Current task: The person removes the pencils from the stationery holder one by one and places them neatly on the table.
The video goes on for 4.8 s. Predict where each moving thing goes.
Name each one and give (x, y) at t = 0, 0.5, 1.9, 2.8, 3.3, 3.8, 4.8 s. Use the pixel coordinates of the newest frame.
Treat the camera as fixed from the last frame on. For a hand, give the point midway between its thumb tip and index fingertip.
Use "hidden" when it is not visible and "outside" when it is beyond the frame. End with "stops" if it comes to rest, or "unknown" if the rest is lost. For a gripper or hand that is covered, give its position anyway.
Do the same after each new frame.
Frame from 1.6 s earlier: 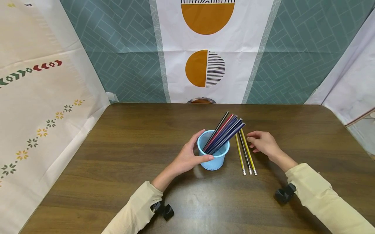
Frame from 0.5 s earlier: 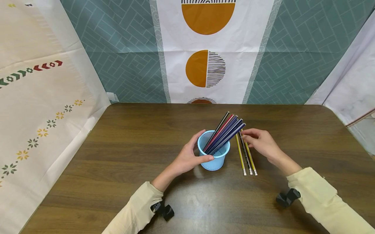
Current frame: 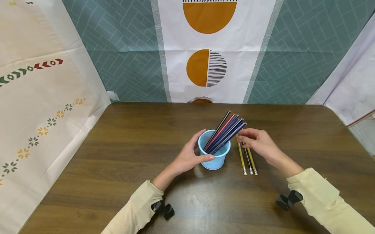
dark blue pencil: hidden hidden (228, 139) (232, 138) (235, 134) (243, 126) (254, 121)
right hand: (237, 136) (234, 139) (229, 139) (234, 139) (238, 133) (246, 123) (255, 113)

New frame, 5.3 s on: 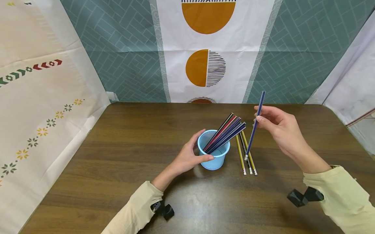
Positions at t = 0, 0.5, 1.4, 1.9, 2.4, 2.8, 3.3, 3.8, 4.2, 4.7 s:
dark blue pencil: hidden hidden (256, 139) (257, 143) (256, 146) (256, 149) (256, 149) (255, 150) (255, 150) (256, 160)
right hand: (253, 114) (252, 117) (253, 122) (253, 127) (251, 133) (252, 135) (251, 137) stops

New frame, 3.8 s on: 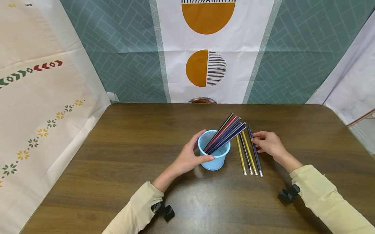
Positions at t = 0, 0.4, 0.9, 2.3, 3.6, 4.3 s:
right hand: (251, 138) (251, 139) (251, 139) (242, 136) (230, 140) (230, 138)

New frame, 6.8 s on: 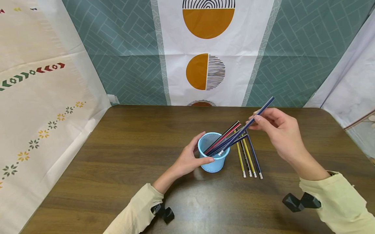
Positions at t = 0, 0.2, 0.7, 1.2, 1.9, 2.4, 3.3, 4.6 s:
dark blue pencil: (246, 126) (250, 128) (255, 129) (257, 132) (258, 139) (259, 141) (263, 145) (259, 153)
right hand: (252, 119) (254, 117) (256, 117) (254, 117) (254, 121) (255, 124) (256, 128) (254, 138)

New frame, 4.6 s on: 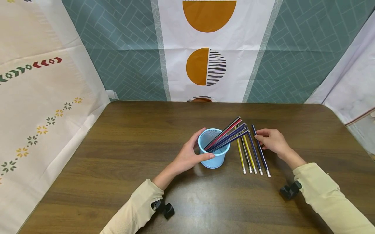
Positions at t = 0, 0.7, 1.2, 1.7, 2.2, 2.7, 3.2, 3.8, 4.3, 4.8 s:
right hand: (254, 135) (253, 135) (253, 135) (253, 136) (253, 135) (247, 137) (239, 141) (233, 143) (230, 143) (229, 142)

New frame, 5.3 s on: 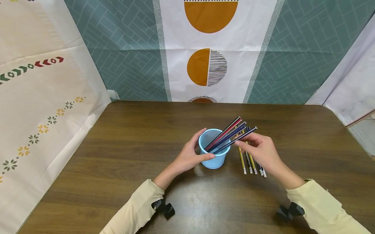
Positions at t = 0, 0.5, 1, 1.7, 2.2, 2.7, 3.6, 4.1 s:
dark blue pencil: (235, 140) (241, 134) (249, 127) (258, 124) (259, 128) (260, 134) (265, 141) (267, 146)
right hand: (235, 142) (240, 135) (249, 125) (256, 118) (255, 121) (255, 123) (258, 129) (260, 135)

